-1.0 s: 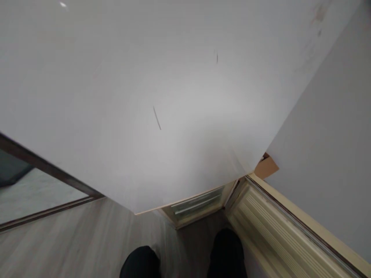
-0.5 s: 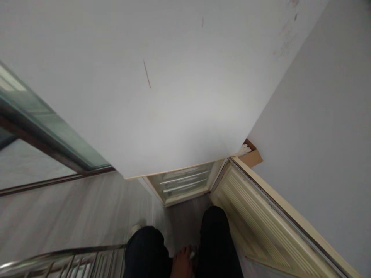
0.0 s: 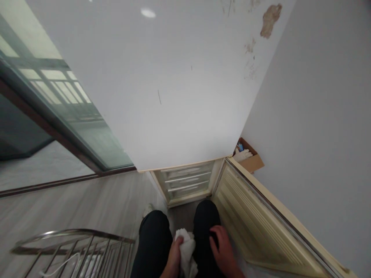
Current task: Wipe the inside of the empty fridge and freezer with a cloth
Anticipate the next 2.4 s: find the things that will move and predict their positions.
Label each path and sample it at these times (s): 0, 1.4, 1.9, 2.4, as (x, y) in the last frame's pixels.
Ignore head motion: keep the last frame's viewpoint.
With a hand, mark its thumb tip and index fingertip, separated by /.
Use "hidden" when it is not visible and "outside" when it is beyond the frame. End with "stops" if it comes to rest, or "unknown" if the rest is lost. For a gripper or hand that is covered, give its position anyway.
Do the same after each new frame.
white cloth: (187, 249) (188, 231) (191, 220) (188, 227)
left hand: (185, 234)/(188, 233) (184, 222)/(186, 217) (191, 205)/(187, 201) (180, 214)/(180, 211)
right hand: (211, 241)/(208, 233) (194, 226)/(194, 228) (196, 226)/(194, 227) (194, 218)/(191, 219)

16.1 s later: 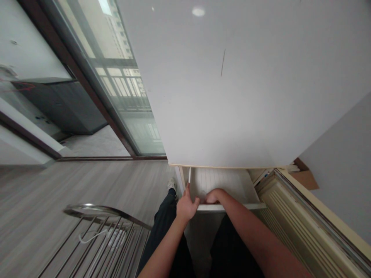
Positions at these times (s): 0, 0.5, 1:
white cloth: hidden (225, 200) (188, 180)
left hand: (195, 196)/(188, 183) (195, 197)/(188, 184) (196, 197)/(192, 192)

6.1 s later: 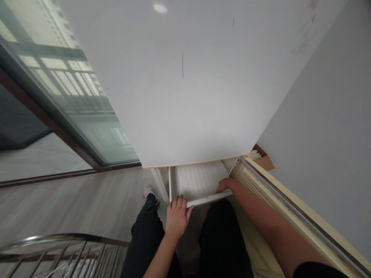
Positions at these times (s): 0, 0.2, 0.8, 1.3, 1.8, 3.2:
white cloth: hidden (224, 186) (228, 180) (226, 182) (220, 193) (220, 193)
left hand: (192, 207)/(188, 202) (192, 207)/(187, 201) (192, 207)/(187, 202) (193, 207)/(187, 201) (191, 205)/(188, 202) (171, 207)/(171, 204)

